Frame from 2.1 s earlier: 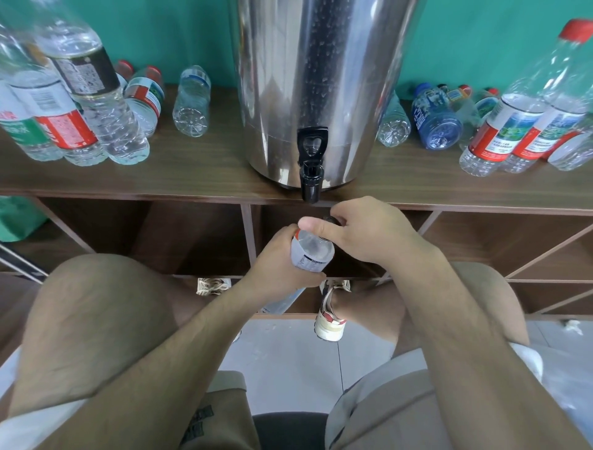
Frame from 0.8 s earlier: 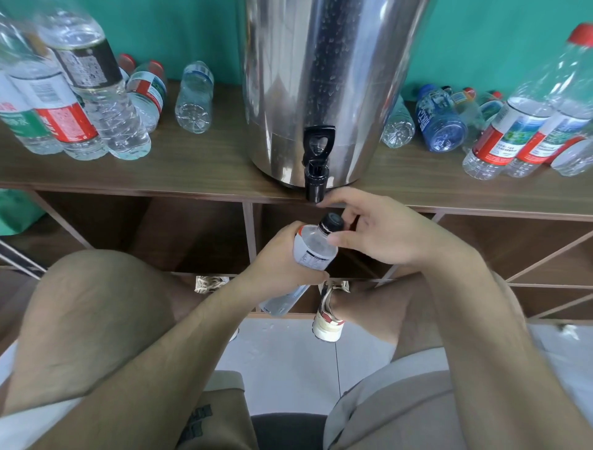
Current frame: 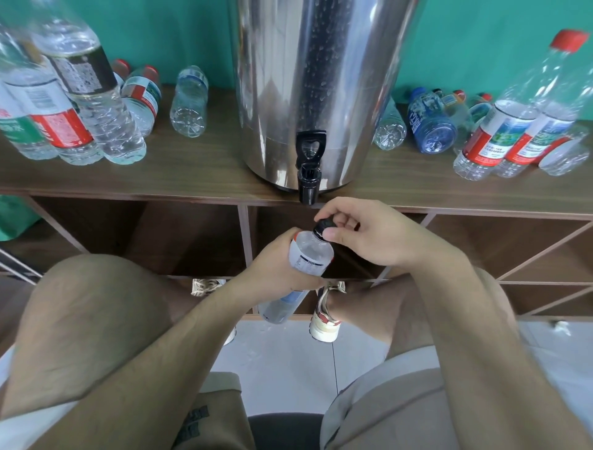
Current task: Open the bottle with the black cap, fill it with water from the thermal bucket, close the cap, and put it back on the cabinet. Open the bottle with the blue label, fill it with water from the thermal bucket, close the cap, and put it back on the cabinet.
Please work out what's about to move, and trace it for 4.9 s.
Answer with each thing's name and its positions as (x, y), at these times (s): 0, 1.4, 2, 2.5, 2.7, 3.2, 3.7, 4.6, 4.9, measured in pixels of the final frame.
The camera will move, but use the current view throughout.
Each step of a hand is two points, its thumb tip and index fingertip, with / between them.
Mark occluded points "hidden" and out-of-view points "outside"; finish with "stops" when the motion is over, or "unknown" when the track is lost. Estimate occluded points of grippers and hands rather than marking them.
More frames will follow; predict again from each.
white-label bottle with black cap: (300, 270) (66, 157) (100, 92) (149, 99) (159, 94) (186, 88) (214, 77) stops
black bottle cap: (324, 228) hidden (72, 14) (147, 17) (163, 12) hidden hidden hidden outside
clear bottle with dark label and white cap: (91, 82) (91, 82) (91, 82) (91, 82) (91, 82) (163, 81) (185, 89) (176, 77) (180, 68)
clear bottle with blue label: (190, 102) (190, 102) (190, 102) (190, 102) (190, 102) (190, 102) (190, 102) (176, 126) (160, 157)
left hand: (329, 282)/(317, 242) (131, 139)/(85, 94) (137, 114)/(77, 57) (168, 138)/(79, 101) (171, 134)/(82, 102) (185, 130)/(150, 101) (170, 113)/(175, 97) (161, 149)/(152, 128) (140, 172)/(99, 167)
right hand: (325, 232)/(319, 224) (18, 5)/(113, 57) (55, 83)/(92, 39) (136, 87)/(167, 45) (151, 81)/(175, 17) (183, 57)/outside (164, 80)/outside (175, 58)/outside (131, 121)/(133, 83)

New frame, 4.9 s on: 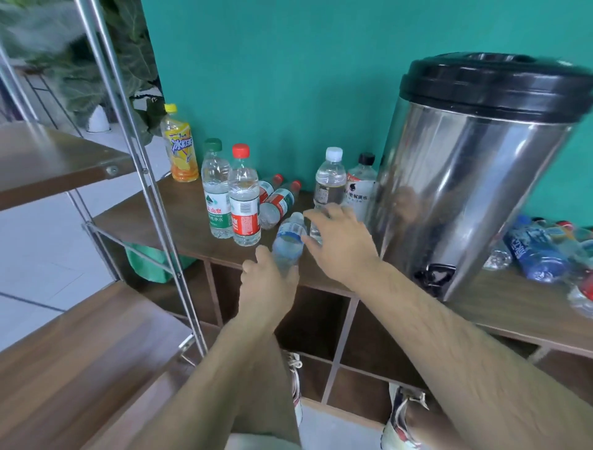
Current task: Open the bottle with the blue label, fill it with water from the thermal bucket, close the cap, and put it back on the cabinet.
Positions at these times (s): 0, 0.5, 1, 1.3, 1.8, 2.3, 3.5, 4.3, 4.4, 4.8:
clear bottle with blue label: (288, 245) (361, 320) (394, 369) (391, 367) (383, 361) (396, 355) (407, 360) stops
white bottle cap: (296, 219) (382, 239) (414, 278) (431, 298) (455, 327) (485, 310) hidden hidden hidden hidden
black tap lever: (439, 274) (439, 274) (439, 274) (439, 274) (439, 274) (439, 274) (431, 288) (443, 304) stops
left hand: (296, 265)/(270, 257) (374, 321)/(370, 270) (395, 378)/(394, 348) (393, 391)/(387, 364) (392, 377)/(386, 349) (409, 372)/(399, 334) (426, 376)/(409, 327) (423, 374)/(405, 326) stops
right hand: (305, 234)/(308, 209) (340, 280)/(365, 250) (459, 333)/(459, 385) (438, 334)/(448, 372) (457, 335)/(445, 316) (481, 311)/(491, 307) (445, 294)/(434, 286) (457, 313)/(441, 296) (457, 314)/(442, 295) (463, 314)/(442, 296)

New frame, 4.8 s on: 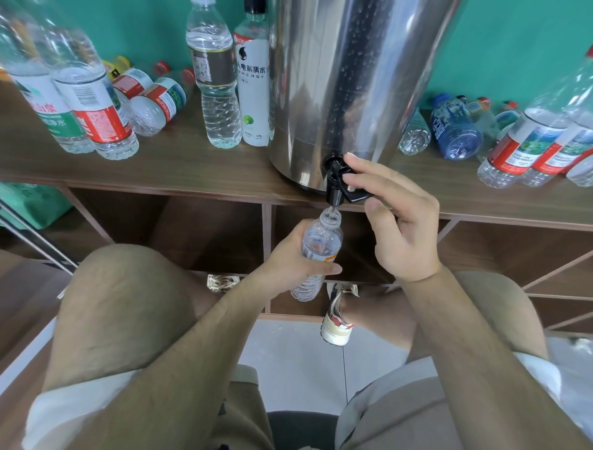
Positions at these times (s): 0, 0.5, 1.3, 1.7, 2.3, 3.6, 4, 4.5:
right hand: (373, 193)/(351, 176) (369, 201)/(351, 176) (368, 204)/(350, 177) (369, 203)/(349, 176) (350, 196)/(348, 175) (366, 189)/(349, 177) stops

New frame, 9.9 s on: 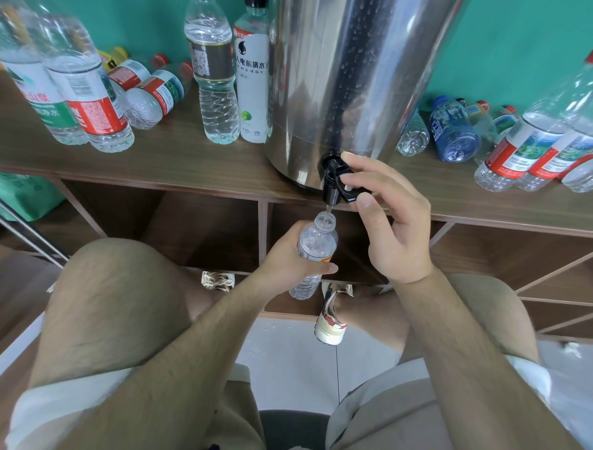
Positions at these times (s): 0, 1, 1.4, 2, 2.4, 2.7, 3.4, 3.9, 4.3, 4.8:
white bottle cap: hidden hidden hidden hidden hidden hidden (399, 193) (350, 219) (343, 231) hidden
black tap lever: (352, 188) (351, 188) (349, 187) (349, 185) (347, 175) (341, 151) (342, 146) stops
left hand: (337, 267)/(321, 230) (336, 267)/(320, 229) (336, 267)/(320, 228) (336, 267)/(320, 228) (336, 267)/(322, 230) (335, 268)/(321, 231) (336, 264)/(321, 226) (333, 268)/(322, 229) (330, 277)/(325, 240) (331, 277)/(330, 241)
right hand: (365, 189)/(345, 178) (353, 195)/(343, 177) (354, 194)/(338, 178) (357, 186)/(340, 174) (360, 174)/(343, 169) (348, 140)/(335, 148) (382, 196)/(403, 175) (341, 234)/(352, 203) (344, 245)/(337, 225) (331, 220)/(344, 221)

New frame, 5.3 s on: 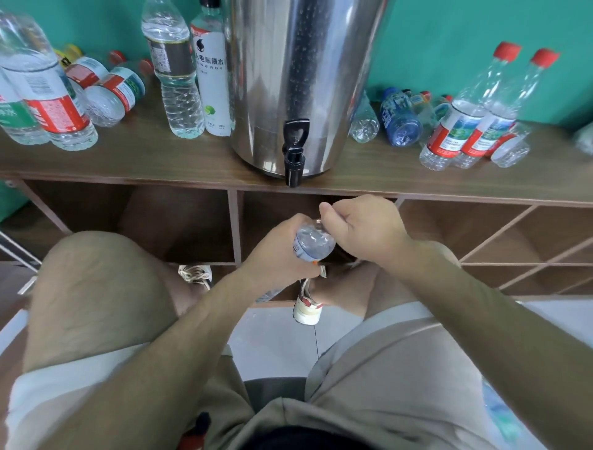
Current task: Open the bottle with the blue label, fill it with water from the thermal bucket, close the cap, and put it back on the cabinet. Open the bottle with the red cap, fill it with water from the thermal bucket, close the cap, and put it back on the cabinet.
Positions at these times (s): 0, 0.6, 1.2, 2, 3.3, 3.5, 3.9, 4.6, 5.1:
clear bottle with blue label: (300, 257) (199, 174) (181, 91) (184, 82) stops
white bottle cap: hidden (204, 78) (170, 6) stops
clear bottle with red label: (118, 93) (118, 93) (118, 93) (115, 87) (180, 186) (215, 231) (273, 291) (261, 270) (265, 256)
red bottle cap: (145, 68) (145, 68) (145, 68) (143, 66) (138, 114) (197, 139) (303, 221) (333, 234) (325, 221)
left hand: (318, 272)/(318, 235) (240, 174)/(208, 117) (188, 112)/(158, 77) (134, 137)/(117, 115) (164, 178)/(153, 171) (226, 209)/(205, 201) (306, 301)/(289, 258) (278, 293)/(276, 264) (275, 284)/(274, 254)
right hand: (322, 203)/(350, 230) (161, 76)/(227, 97) (158, 38)/outside (117, 117)/(91, 76) (176, 243)/(189, 180) (235, 275)/(231, 241) (313, 216)/(333, 253) (324, 230)/(339, 266) (331, 238)/(319, 219)

